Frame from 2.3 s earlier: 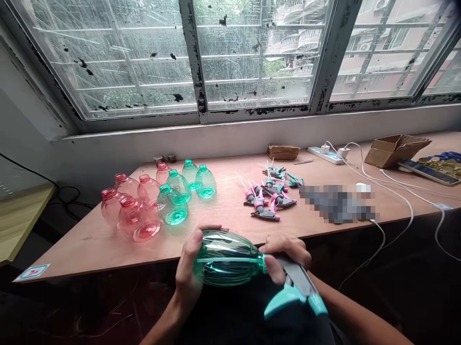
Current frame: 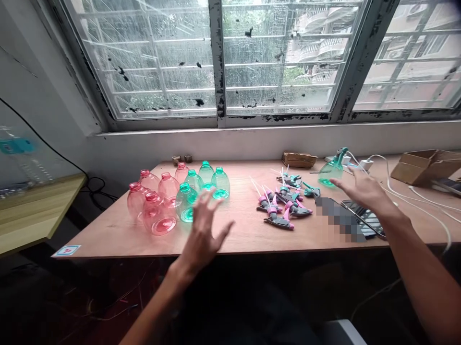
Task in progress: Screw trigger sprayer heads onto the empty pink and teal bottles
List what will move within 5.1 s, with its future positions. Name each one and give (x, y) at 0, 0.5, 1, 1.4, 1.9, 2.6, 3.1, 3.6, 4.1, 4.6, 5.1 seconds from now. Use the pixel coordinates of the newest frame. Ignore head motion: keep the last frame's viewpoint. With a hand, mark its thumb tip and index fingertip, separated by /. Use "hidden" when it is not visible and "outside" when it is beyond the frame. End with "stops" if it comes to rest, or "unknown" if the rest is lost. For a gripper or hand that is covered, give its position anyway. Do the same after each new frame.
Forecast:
teal plastic bottle: (187, 202) (187, 202) (211, 201) (222, 208) (226, 209) (227, 207) (227, 202) (231, 206) (253, 217) (254, 219) (254, 221)
teal and grey trigger sprayer head: hidden hidden hidden hidden (292, 190) (293, 177) (294, 189) (292, 203) (290, 218) stops
left hand: (232, 221)/(226, 200) (211, 210)/(205, 196) (217, 202)/(204, 183) (225, 216)/(218, 195) (231, 227)/(221, 196) (232, 222)/(222, 194) (226, 217)/(216, 191) (229, 220)/(223, 194) (252, 235)/(241, 198) (248, 228)/(244, 202) (253, 243)/(239, 195)
right hand: (329, 180)/(341, 173) (303, 222)/(299, 213) (284, 207)/(281, 198) (288, 200)/(284, 192) (283, 199)/(277, 198) (287, 178)/(287, 170) (300, 182)/(292, 182) unknown

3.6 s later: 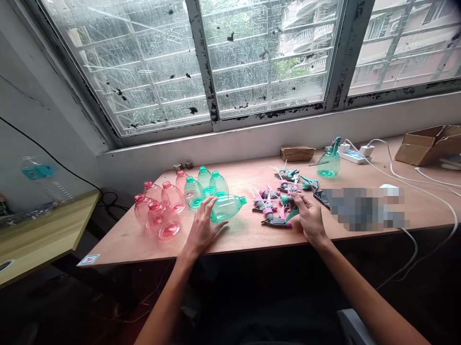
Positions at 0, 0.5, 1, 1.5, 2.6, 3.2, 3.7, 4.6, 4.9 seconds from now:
teal plastic bottle: (226, 208) (247, 217) (246, 218) (247, 221) (247, 220) (246, 219) (247, 216) stops
teal and grey trigger sprayer head: (285, 199) (283, 214) (282, 215) (284, 216) (284, 217) (285, 217) stops
left hand: (228, 221)/(219, 198) (249, 233)/(236, 200) (244, 227)/(240, 203) (250, 241)/(234, 197) (246, 232)/(239, 204) (248, 240)/(239, 202) (243, 228)/(234, 198) (244, 230)/(233, 197) (247, 236)/(237, 201)

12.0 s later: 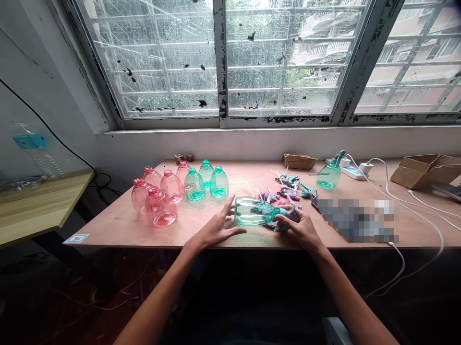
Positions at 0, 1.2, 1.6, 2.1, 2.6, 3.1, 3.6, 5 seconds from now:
left hand: (245, 230)/(236, 193) (244, 233)/(235, 193) (245, 233)/(235, 193) (243, 225)/(236, 193) (242, 226)/(236, 193) (239, 222)/(238, 197) (236, 219)/(240, 199) (247, 221)/(243, 194)

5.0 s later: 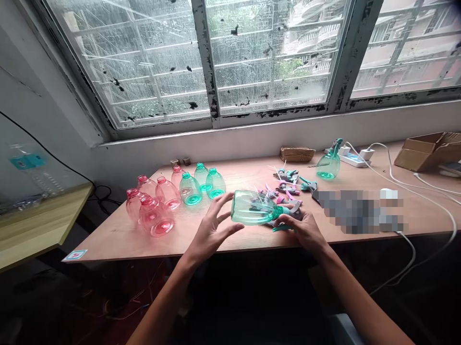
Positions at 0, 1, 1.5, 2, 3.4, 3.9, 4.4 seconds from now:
teal plastic bottle: (251, 208) (238, 222) (235, 229) (239, 229) hidden hidden (346, 174)
teal and grey trigger sprayer head: (287, 217) (286, 237) (279, 251) (288, 255) hidden hidden (361, 149)
pink plastic bottle: (156, 217) (156, 217) (156, 217) (156, 217) (156, 217) (155, 216) (196, 210)
left hand: (242, 223)/(236, 195) (228, 215)/(229, 194) (218, 215)/(225, 194) (220, 209)/(233, 201) (212, 214)/(205, 189) (148, 202)/(141, 195) (202, 206)/(193, 193)
right hand: (278, 214)/(278, 212) (265, 241)/(268, 230) (264, 252)/(266, 236) (273, 254)/(271, 241) unknown

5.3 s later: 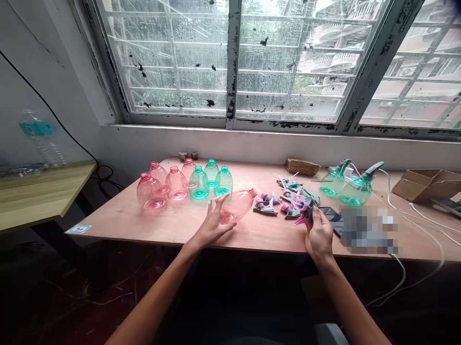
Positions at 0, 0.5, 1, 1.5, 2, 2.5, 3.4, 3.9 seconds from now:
pink plastic bottle: (236, 206) (237, 206) (241, 205) (241, 209) (248, 215) stops
pink and grey trigger sprayer head: (305, 213) (305, 215) (296, 219) (285, 224) stops
left hand: (235, 223)/(230, 195) (237, 224)/(230, 193) (235, 214)/(227, 194) (225, 201)/(233, 201) (235, 208)/(236, 197) (242, 226)/(236, 196) (244, 229)/(237, 197) (244, 223)/(241, 202)

